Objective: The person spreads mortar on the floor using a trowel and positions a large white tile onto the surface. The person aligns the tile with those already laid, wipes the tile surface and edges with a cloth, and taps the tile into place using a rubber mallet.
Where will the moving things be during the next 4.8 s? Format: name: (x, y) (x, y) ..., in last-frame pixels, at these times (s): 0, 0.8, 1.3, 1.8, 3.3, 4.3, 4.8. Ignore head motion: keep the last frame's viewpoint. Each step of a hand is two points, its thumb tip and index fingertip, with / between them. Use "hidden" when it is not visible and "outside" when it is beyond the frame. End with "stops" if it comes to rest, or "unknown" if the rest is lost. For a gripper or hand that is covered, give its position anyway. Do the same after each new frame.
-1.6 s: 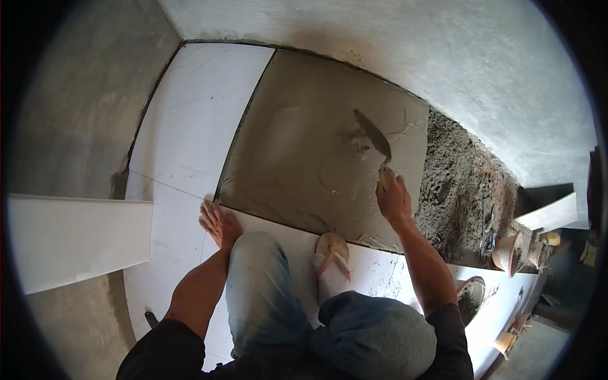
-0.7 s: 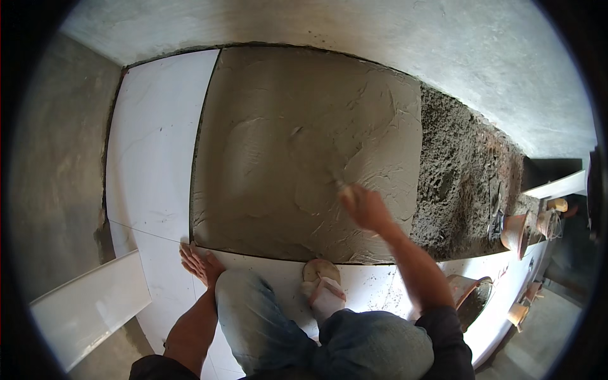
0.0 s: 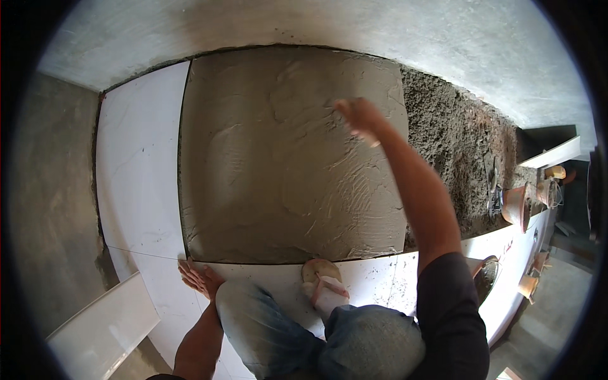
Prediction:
wooden-handled trowel: (328, 103) (367, 83) (296, 123) (289, 168) (246, 113) (297, 231) (291, 230)
right hand: (334, 104)/(339, 112) (361, 90)/(361, 106) (302, 127)/(311, 135) (322, 194)/(326, 196) (276, 119)/(290, 121) (327, 238)/(329, 222) (312, 234)/(309, 215)

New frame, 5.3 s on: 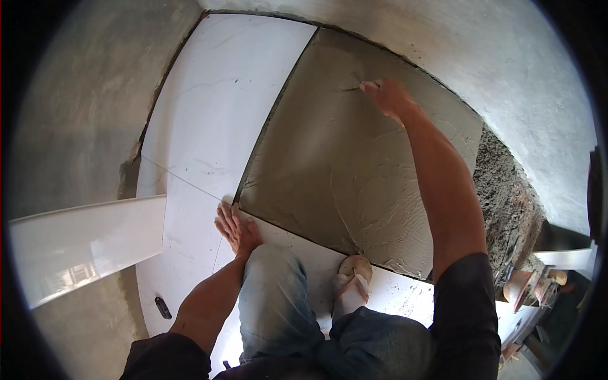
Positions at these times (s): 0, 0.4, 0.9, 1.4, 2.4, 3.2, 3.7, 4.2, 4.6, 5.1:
wooden-handled trowel: (355, 85) (353, 78) (352, 73) (355, 68) (354, 70) (472, 152) (335, 159) (441, 181) (452, 196) (491, 326)
right hand: (364, 84)/(374, 94) (355, 75)/(356, 93) (351, 75)/(361, 93) (358, 73)/(357, 92) (358, 71)/(367, 87) (475, 161)/(466, 179) (342, 185)/(346, 185) (435, 207)/(438, 199) (462, 220)/(455, 224) (484, 349)/(482, 350)

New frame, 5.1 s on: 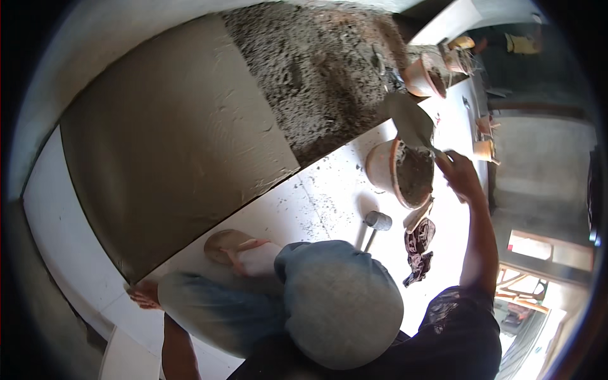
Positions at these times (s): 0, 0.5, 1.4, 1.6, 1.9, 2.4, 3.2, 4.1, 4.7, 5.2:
wooden-handled trowel: (418, 133) (418, 178) (412, 181) (416, 177) (267, 151) (251, 155) (234, 113) (252, 170) (293, 143) (249, 142)
left hand: (138, 280)/(127, 288) (136, 273)/(125, 278) (139, 269)/(127, 274) (137, 270)/(127, 275) (146, 273)/(132, 276) (148, 279)/(133, 281) (148, 282)/(132, 284) unknown
right hand: (436, 158)/(440, 158) (426, 186)/(435, 185) (427, 202)/(424, 204) (425, 199)/(420, 196) (308, 188)/(310, 168) (296, 182)/(284, 163) (254, 128)/(265, 133) (279, 188)/(283, 182) (320, 157)/(327, 152) (272, 151)/(281, 153)

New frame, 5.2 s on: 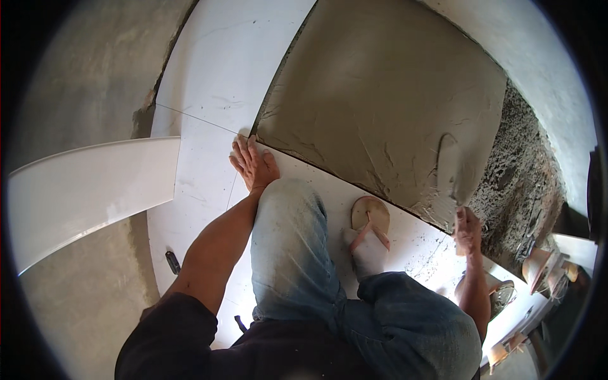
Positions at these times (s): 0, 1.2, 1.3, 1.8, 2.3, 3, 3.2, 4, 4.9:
wooden-handled trowel: (452, 180) (567, 195) (565, 222) (488, 151) (515, 188) (483, 304) (483, 304) (483, 304) hidden
large white tile with mortar-coated back: (382, 104) (382, 104) (382, 104) (382, 104) (382, 104) (382, 104) (382, 104) (395, 91) outside
left hand: (266, 152)/(250, 136) (260, 150)/(246, 135) (260, 150)/(246, 134) (259, 150)/(246, 135) (256, 147)/(242, 132) (245, 127)/(240, 123) (249, 122)/(242, 119) (249, 108)/(243, 122) outside
right hand: (458, 205)/(454, 211) (519, 228)/(526, 224) (504, 211)/(509, 209) (463, 183)/(469, 187) (494, 216)/(484, 210) (478, 325)/(477, 300) (487, 243)/(469, 227) (482, 205)/(470, 224) (584, 152)/(580, 144)

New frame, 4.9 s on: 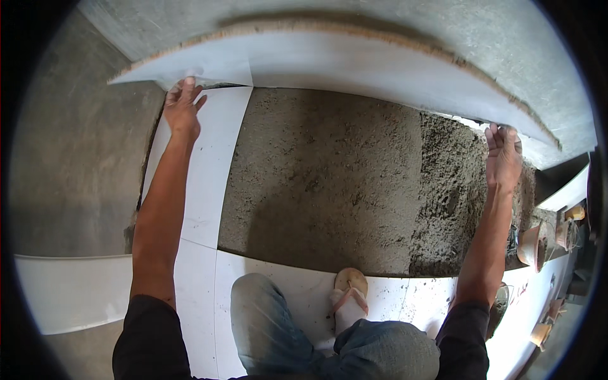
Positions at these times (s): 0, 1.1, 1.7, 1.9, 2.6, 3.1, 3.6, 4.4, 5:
large white tile with mortar-coated back: (342, 66) (347, 34) (339, 129) (340, 147) (340, 170) (334, 186) (330, 197) (330, 172) (330, 169)
left hand: (190, 78)/(187, 80) (210, 58)/(214, 64) (195, 69)/(190, 90) (215, 104)/(201, 116) (208, 111)/(198, 128) (217, 123)/(211, 138) (225, 135)/(218, 150) (249, 138)/(231, 154) (244, 136)/(228, 149)
right hand: (508, 128)/(503, 124) (476, 99)/(472, 98) (512, 129)/(508, 126) (487, 148)/(482, 149) (479, 136)/(477, 138) (453, 154)/(453, 161) (445, 159)/(446, 165) (441, 162)/(441, 171) (438, 165)/(439, 171)

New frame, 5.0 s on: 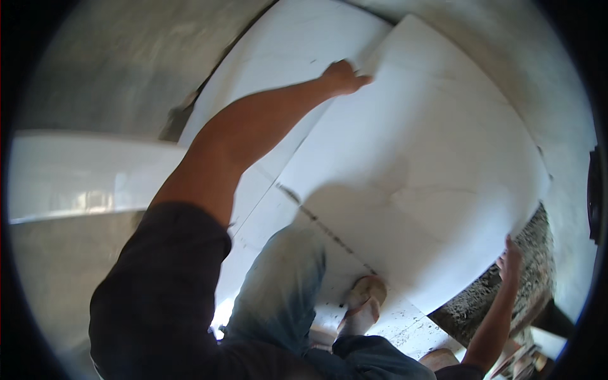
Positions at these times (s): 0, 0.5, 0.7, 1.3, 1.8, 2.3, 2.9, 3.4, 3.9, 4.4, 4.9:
large white tile with mortar-coated back: (423, 161) (434, 151) (422, 165) (421, 169) (408, 173) (409, 179) (410, 175) (415, 168) (435, 180) (437, 194) (437, 194)
left hand: (373, 80)/(345, 81) (367, 64)/(344, 74) (367, 72)/(343, 80) (366, 82)/(341, 85) (377, 92)/(351, 85) (374, 93)/(347, 89) (343, 92)/(336, 78) (304, 155)/(303, 137) (325, 132)/(317, 108) (331, 138)/(322, 105) (369, 184)/(370, 154)
right hand: (510, 236)/(505, 240) (525, 236)/(514, 238) (519, 236)/(508, 239) (506, 226)/(496, 236) (508, 223)/(497, 231) (507, 224)/(497, 233) (506, 221)/(498, 232) (497, 223)/(497, 238) (498, 227)/(495, 234) (548, 254)/(549, 254) (521, 295)/(523, 289)

